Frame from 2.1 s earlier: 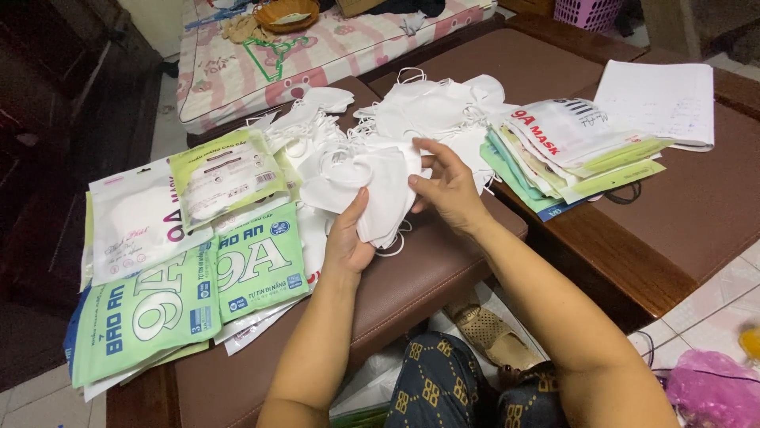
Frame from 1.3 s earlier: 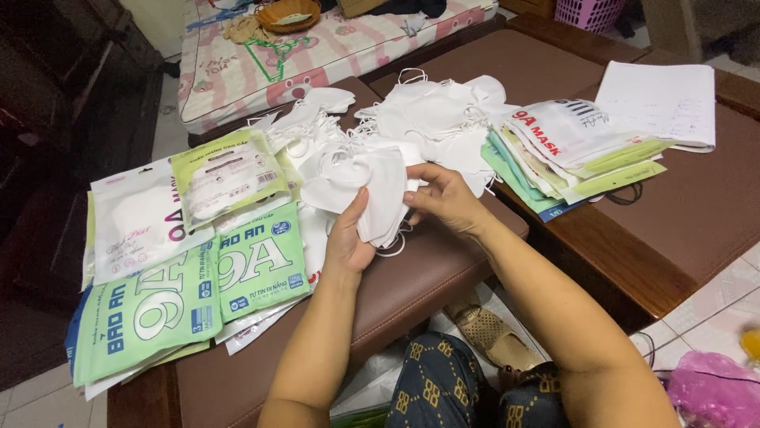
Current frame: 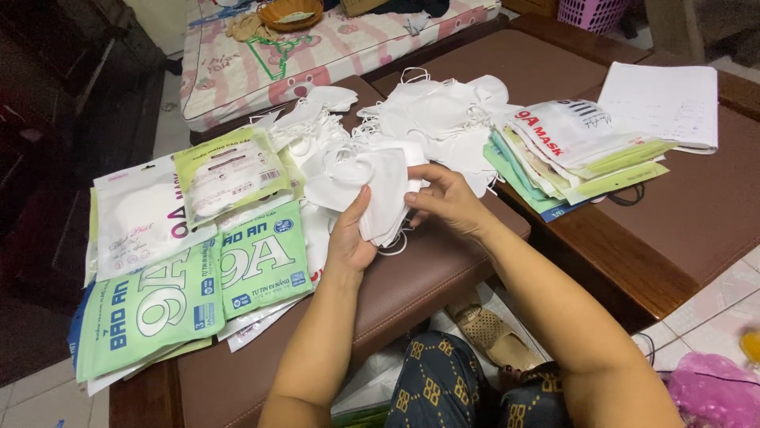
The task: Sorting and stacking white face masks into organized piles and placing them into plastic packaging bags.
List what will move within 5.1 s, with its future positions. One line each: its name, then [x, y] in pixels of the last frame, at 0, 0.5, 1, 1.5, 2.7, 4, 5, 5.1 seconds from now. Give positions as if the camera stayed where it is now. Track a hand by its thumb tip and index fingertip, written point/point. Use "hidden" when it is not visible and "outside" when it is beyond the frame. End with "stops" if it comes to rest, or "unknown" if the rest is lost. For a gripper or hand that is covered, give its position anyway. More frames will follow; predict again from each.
stack of white face masks: [365, 190] [366, 189] [378, 180] [398, 186] [375, 180] [374, 174] [370, 170] [368, 165]
clear bag with red 9A MASK lettering: [565, 128] [565, 128] [565, 128] [565, 128] [570, 121] [569, 119] [478, 129] [467, 129]
left hand: [364, 189]/[379, 180] [365, 189]/[379, 181] [402, 200]/[374, 198] [405, 219]/[395, 205] [392, 198]/[375, 193] [392, 194]/[374, 187] [391, 191]/[375, 183] [390, 189]/[375, 180]
right hand: [408, 199]/[406, 176] [411, 195]/[405, 174] [416, 197]/[421, 161] [461, 180]/[452, 168] [545, 172]/[582, 153] [551, 170]/[583, 144] [489, 146]/[498, 137] [475, 151]/[477, 138]

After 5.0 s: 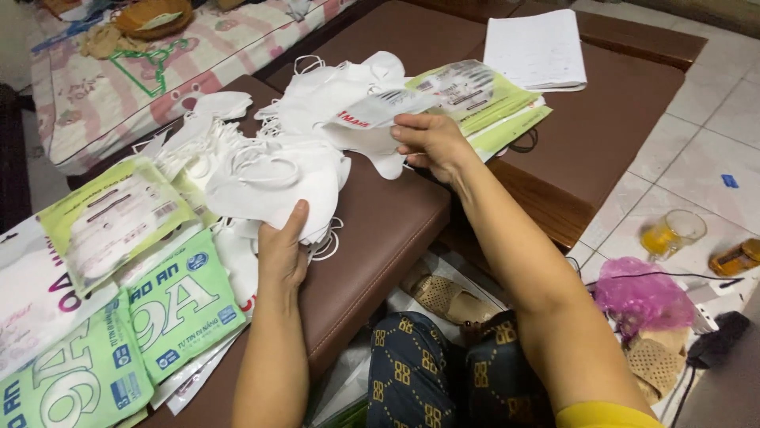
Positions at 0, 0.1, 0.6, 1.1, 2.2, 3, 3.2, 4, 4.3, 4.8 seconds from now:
stack of white face masks: [279, 184] [275, 180] [277, 185] [385, 181] [389, 173] [340, 185] [332, 194] hidden hidden hidden
clear bag with red 9A MASK lettering: [378, 117] [366, 120] [352, 171] [302, 170] [298, 183] [304, 183] [305, 191] [321, 126] [310, 121] [317, 155]
left hand: [306, 202]/[290, 196] [304, 200]/[287, 194] [312, 203]/[296, 201] [344, 210]/[341, 200] [342, 211]/[342, 210] [345, 217]/[345, 216] [341, 216]/[339, 213] [368, 226]/[361, 220] [324, 206]/[311, 197] [359, 227]/[358, 236]
right hand: [393, 131]/[400, 119] [379, 140]/[380, 125] [355, 243]/[347, 218] [404, 189]/[404, 181] [407, 180]/[405, 178] [367, 214]/[365, 209] [362, 225]/[359, 223] [355, 190]/[353, 187] [353, 189]/[352, 180] [360, 193]/[358, 186]

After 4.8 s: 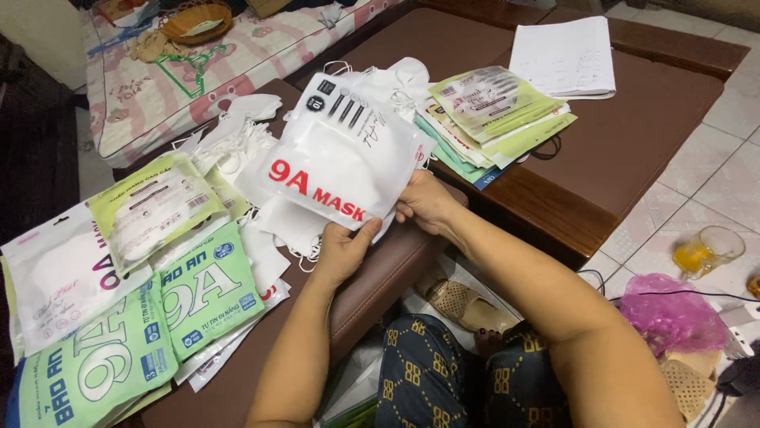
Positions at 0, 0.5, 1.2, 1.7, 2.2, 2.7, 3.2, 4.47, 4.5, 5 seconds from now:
clear bag with red 9A MASK lettering: [344, 152] [345, 173] [339, 182] [346, 192] [351, 184] [331, 189] [361, 191] [365, 217] [366, 217] [371, 223]
left hand: [380, 221]/[378, 229] [346, 200]/[350, 212] [342, 200]/[349, 212] [361, 209]/[326, 190] [316, 199]/[317, 199] [269, 197]/[276, 199] [359, 229]/[352, 194] [332, 212]/[326, 212] [332, 212]/[326, 211] [304, 195]/[294, 180]
right hand: [382, 190]/[381, 183] [408, 177]/[399, 142] [375, 206]/[365, 193] [372, 193]/[364, 188] [408, 171]/[397, 164] [385, 186]/[382, 177] [352, 208]/[335, 203] [353, 232]/[351, 196] [354, 230]/[353, 194] [387, 201]/[387, 169]

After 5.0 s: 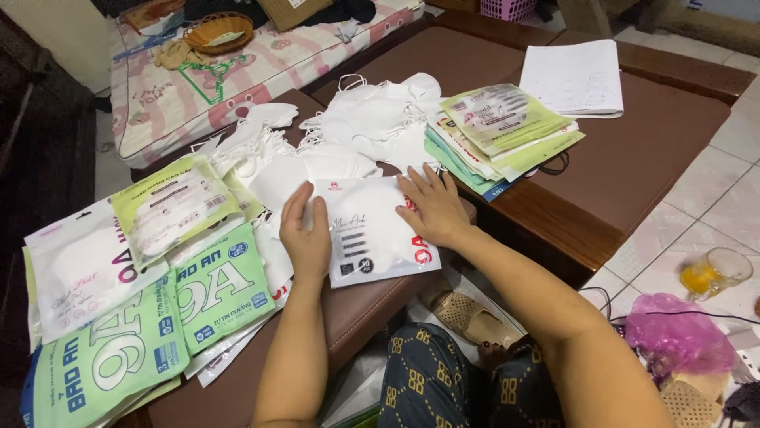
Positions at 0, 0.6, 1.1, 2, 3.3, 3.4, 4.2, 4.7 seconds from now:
clear bag with red 9A MASK lettering: [380, 229] [379, 228] [383, 231] [391, 183] [219, 282] stops
left hand: [319, 199]/[310, 184] [390, 232]/[366, 208] [346, 216]/[328, 189] [286, 209]/[307, 201] [317, 203]/[307, 197] [341, 206]/[304, 186] [342, 216]/[332, 214] [336, 207]/[315, 187]
right hand: [397, 209]/[398, 178] [385, 233]/[373, 209] [419, 205]/[422, 182] [388, 188]/[385, 161] [358, 199]/[356, 180] [383, 220]/[383, 202] [346, 223]/[349, 202] [363, 213]/[365, 205]

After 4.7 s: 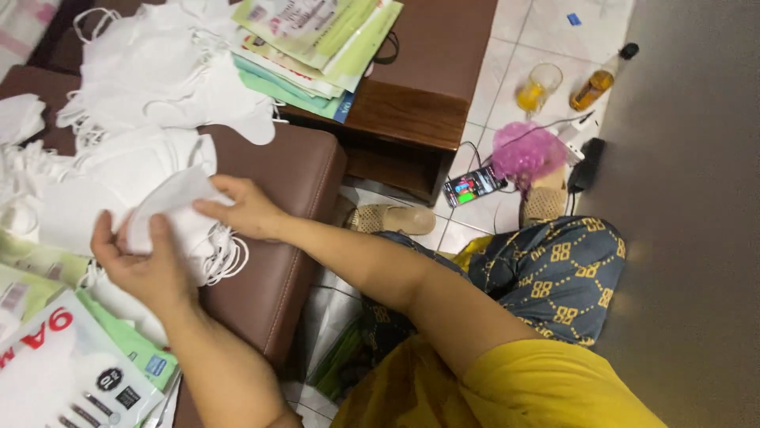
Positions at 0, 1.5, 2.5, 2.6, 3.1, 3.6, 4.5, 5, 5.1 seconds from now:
small bunch of white face masks: [176, 212] [105, 220] [122, 207] [120, 207] [107, 216] [127, 210] [137, 192] [166, 208] [164, 215]
white face mask: hidden hidden hidden hidden hidden hidden [218, 173] [200, 171] [186, 179]
left hand: [157, 222]/[105, 213] [127, 245]/[100, 237] [117, 234]/[136, 250] [111, 227]/[94, 236] [116, 242]/[112, 219] [132, 230]/[128, 212] [132, 225]/[136, 209] [91, 217]/[134, 198] [107, 203]/[139, 193]
right hand: [201, 209]/[199, 195] [216, 147]/[210, 138] [228, 145]/[219, 130] [230, 164]/[236, 139] [233, 172]/[237, 124] [238, 166]/[237, 144] [229, 153]/[230, 140] [225, 143]/[215, 136] [208, 146]/[209, 144]

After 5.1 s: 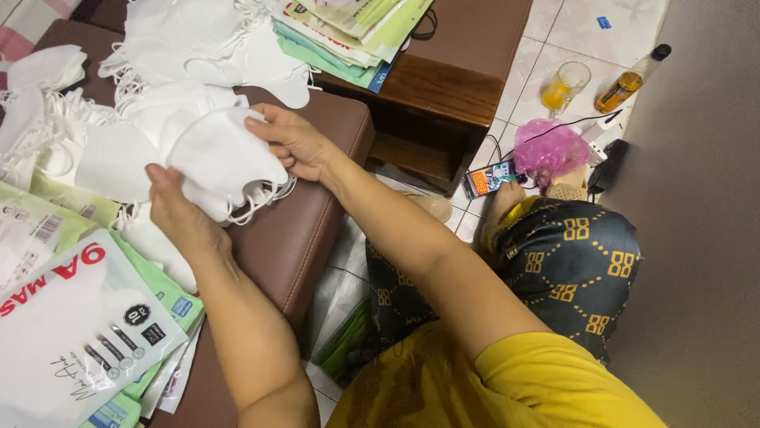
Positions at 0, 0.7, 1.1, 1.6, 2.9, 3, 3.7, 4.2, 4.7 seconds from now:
small bunch of white face masks: [202, 184] [130, 171] [135, 183] [188, 190] [169, 177] [158, 178] [151, 181] [162, 179] [164, 177]
white face mask: hidden [235, 152] [232, 127] [193, 163] hidden hidden hidden hidden hidden
white face mask: hidden hidden hidden hidden [238, 154] [239, 153] [248, 127] stops
left hand: [151, 166]/[179, 161] [136, 194]/[100, 190] [135, 206]/[117, 192] [157, 189]/[160, 186] [151, 202]/[141, 189] [143, 204]/[131, 190] [133, 207]/[123, 193] [142, 197]/[134, 190] [145, 193]/[141, 186]
right hand: [247, 119]/[248, 118] [237, 158]/[238, 121] [251, 97]/[254, 88] [211, 124]/[212, 114] [245, 162]/[249, 132] [247, 160]/[253, 137] [272, 109]/[279, 110] [277, 98]/[285, 94] [272, 100]/[279, 88]

